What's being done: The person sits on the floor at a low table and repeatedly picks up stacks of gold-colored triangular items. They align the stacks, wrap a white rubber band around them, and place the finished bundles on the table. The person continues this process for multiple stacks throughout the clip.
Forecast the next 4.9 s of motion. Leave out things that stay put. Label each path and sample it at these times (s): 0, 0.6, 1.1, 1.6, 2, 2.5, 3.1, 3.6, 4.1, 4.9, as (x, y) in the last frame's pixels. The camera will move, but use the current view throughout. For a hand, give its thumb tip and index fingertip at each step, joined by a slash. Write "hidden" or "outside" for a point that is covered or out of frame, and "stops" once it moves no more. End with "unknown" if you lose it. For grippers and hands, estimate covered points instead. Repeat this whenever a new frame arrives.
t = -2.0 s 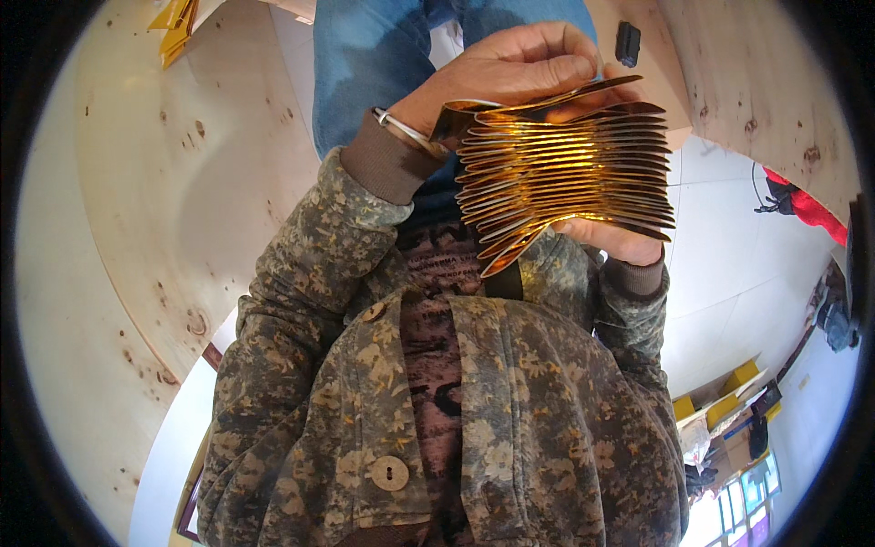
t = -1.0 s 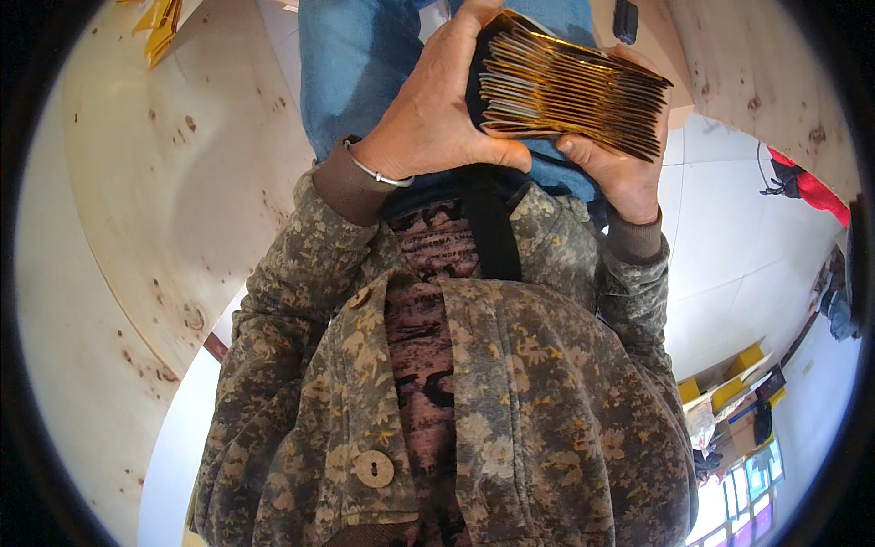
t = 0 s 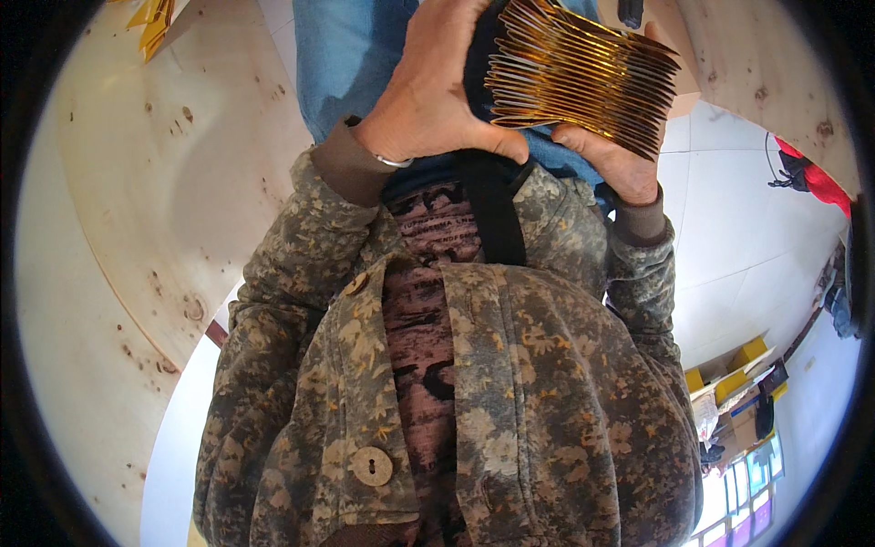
folded gold foil paper piece: hidden (525, 121) (520, 117) (509, 114) (488, 105) (491, 109) (362, 6) outside (546, 12) hidden
left hand: (540, 143)/outside (495, 124)/(489, 99) (494, 124)/(487, 100) (481, 117)/(471, 96) (451, 102)/(446, 87) (459, 119)/(473, 93) outside outside outside outside

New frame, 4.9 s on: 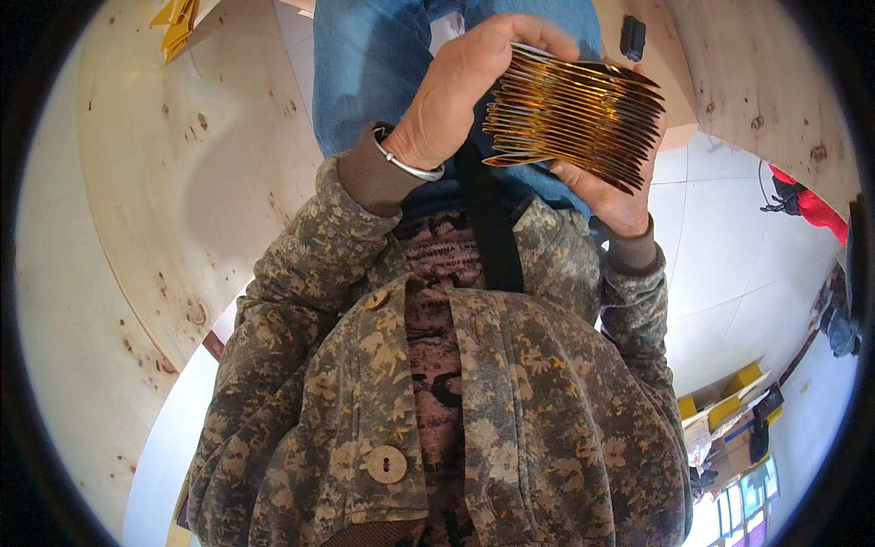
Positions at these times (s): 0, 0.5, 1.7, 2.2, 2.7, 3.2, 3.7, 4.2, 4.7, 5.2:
stack of folded gold foil papers: (573, 119) (568, 116) (586, 126) (611, 128) (578, 58) (577, 57) (584, 84) (589, 79) stops
left hand: (482, 38)/(553, 39) (518, 195)/(496, 25) (568, 252)/outside (556, 235)/outside (541, 113)/outside (543, 117)/outside (558, 140)/(539, 3) (522, 101)/outside (485, 67)/(493, 51) (470, 51)/(479, 37)
right hand: (547, 167)/(626, 71) (545, 170)/(627, 69) (574, 246)/(610, 5) (571, 221)/(660, 10) (543, 113)/(637, 7) (551, 128)/(628, 14) (557, 142)/(626, 32) (557, 133)/(631, 37) (557, 134)/(627, 34) (568, 133)/(623, 33)

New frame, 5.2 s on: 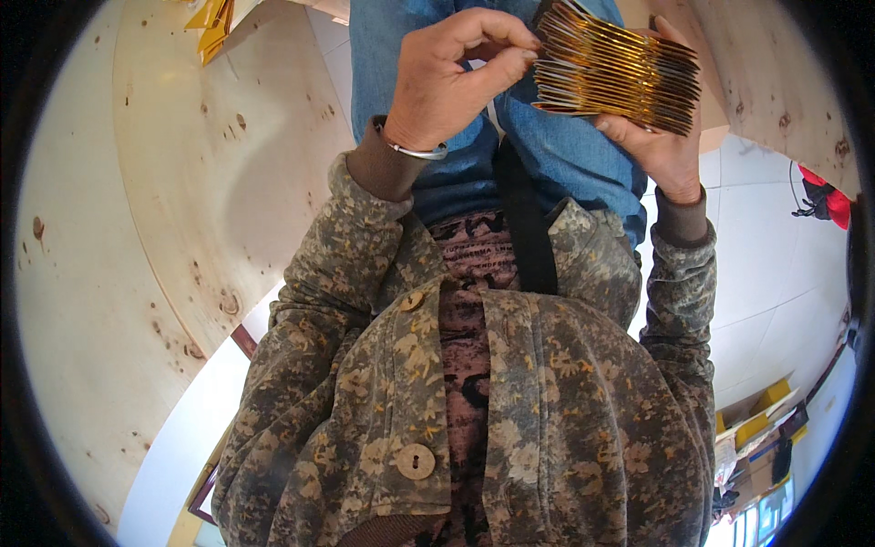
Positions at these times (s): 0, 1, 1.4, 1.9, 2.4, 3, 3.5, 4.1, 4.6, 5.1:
folded gold foil paper piece: hidden hidden hidden hidden hidden hidden (556, 40) (540, 34) (535, 12) outside
left hand: (501, 51)/(508, 37) (532, 36)/(536, 26) (528, 38)/(526, 31) (528, 53)/(526, 40) (531, 56)/(531, 40) (513, 34)/(515, 23) (515, 32)/(518, 21) (521, 36)/(523, 19) (426, 1)/outside outside

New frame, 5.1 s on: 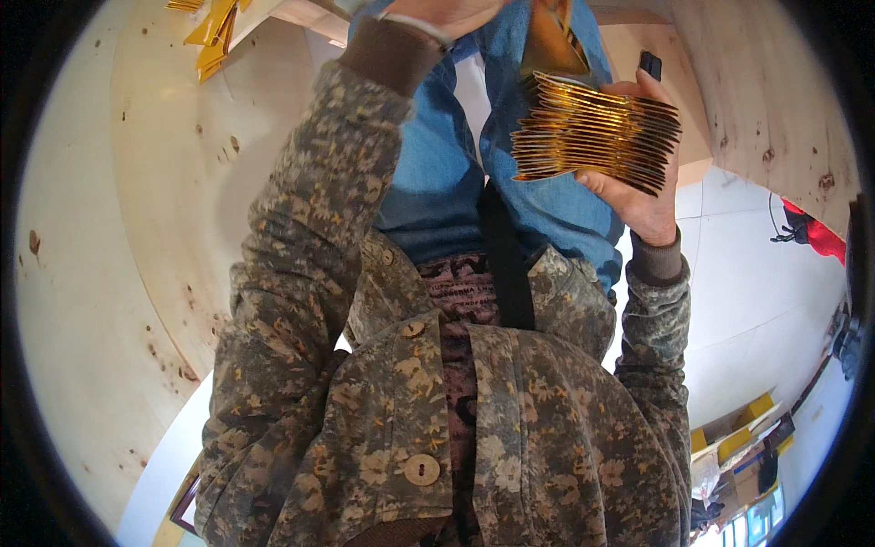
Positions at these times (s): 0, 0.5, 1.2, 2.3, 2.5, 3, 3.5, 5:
stack of folded gold foil papers: (596, 131) (590, 135) (597, 132) (604, 114) (610, 112) (614, 108) (607, 111) (604, 117)
folded gold foil paper piece: (552, 38) (566, 81) hidden hidden hidden hidden hidden hidden
left hand: outside (616, 35)/(609, 58) (570, 58)/(606, 55) (499, 97)/(507, 84) (502, 93)/(509, 79) (515, 100)/(525, 84) (505, 95)/(515, 79) (527, 108)/(528, 89)
right hand: (572, 178)/(635, 74) (569, 182)/(629, 82) (569, 177)/(642, 74) (582, 171)/(641, 73) (581, 167)/(643, 71) (583, 162)/(645, 68) (577, 165)/(643, 71) (578, 179)/(645, 72)

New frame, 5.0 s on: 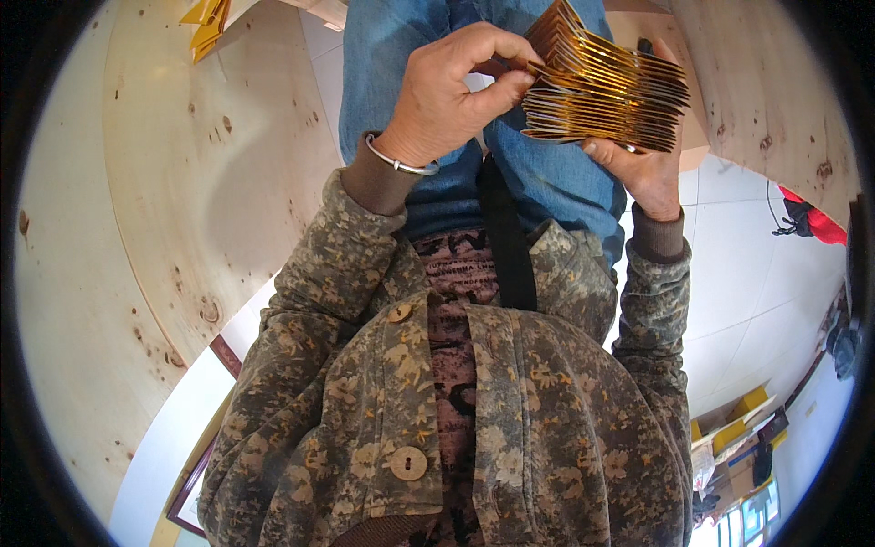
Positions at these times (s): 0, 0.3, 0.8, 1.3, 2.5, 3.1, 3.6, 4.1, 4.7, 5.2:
stack of folded gold foil papers: (604, 89) (606, 91) (607, 90) (604, 92) (601, 93) (595, 83) (588, 83) outside outside outside
folded gold foil paper piece: (561, 77) (554, 75) (532, 60) outside (608, 43) hidden hidden hidden hidden hidden
left hand: (527, 76)/(527, 58) (525, 73)/(522, 55) (489, 60)/(495, 39) outside (571, 14)/(597, 35) outside (570, 175)/(509, 1) outside outside outside
right hand: (579, 150)/(645, 48) (580, 151)/(649, 48) (585, 146)/(647, 47) (582, 145)/(639, 45) (580, 143)/(638, 46) (569, 135)/(642, 48) (564, 140)/(633, 52) outside outside outside

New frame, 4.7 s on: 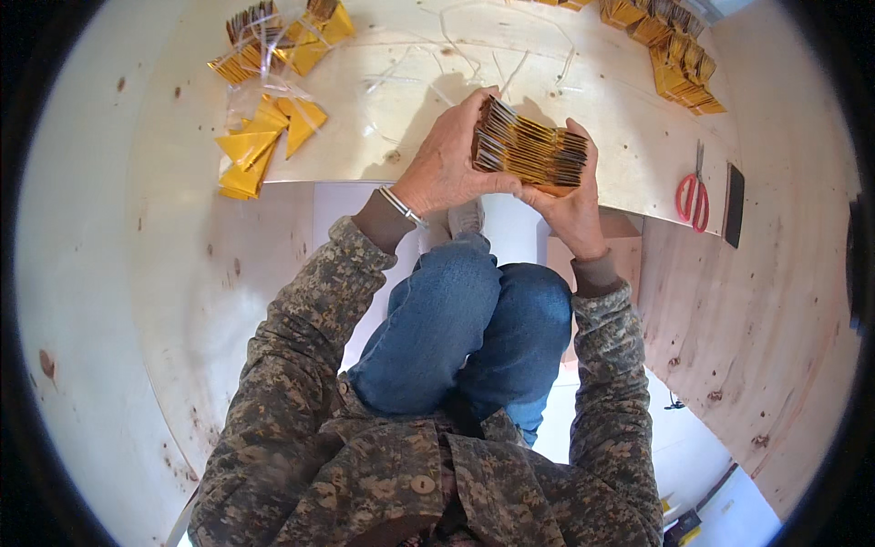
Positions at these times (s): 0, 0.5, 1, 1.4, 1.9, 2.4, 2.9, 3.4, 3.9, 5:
stack of folded gold foil papers: (530, 148) (540, 136) (537, 144) (537, 145) (536, 143) (537, 146) (534, 132) (556, 125) (541, 141) (547, 141)
left hand: (518, 184)/(492, 92) (534, 175)/(512, 77) (531, 184)/(508, 88) (522, 187)/(511, 98) (520, 190)/(511, 88) (510, 183)/(502, 97) (530, 173)/(506, 116) (495, 145)/(434, 78) (570, 218)/(561, 116) (565, 192)/(570, 102)
right hand: (510, 193)/(563, 126) (522, 170)/(575, 121) (519, 185)/(569, 120) (521, 187)/(561, 122) (519, 188)/(560, 118) (525, 186)/(558, 121) (530, 196)/(591, 107) (522, 161)/(583, 119) (511, 172)/(554, 119) (515, 169)/(560, 122)

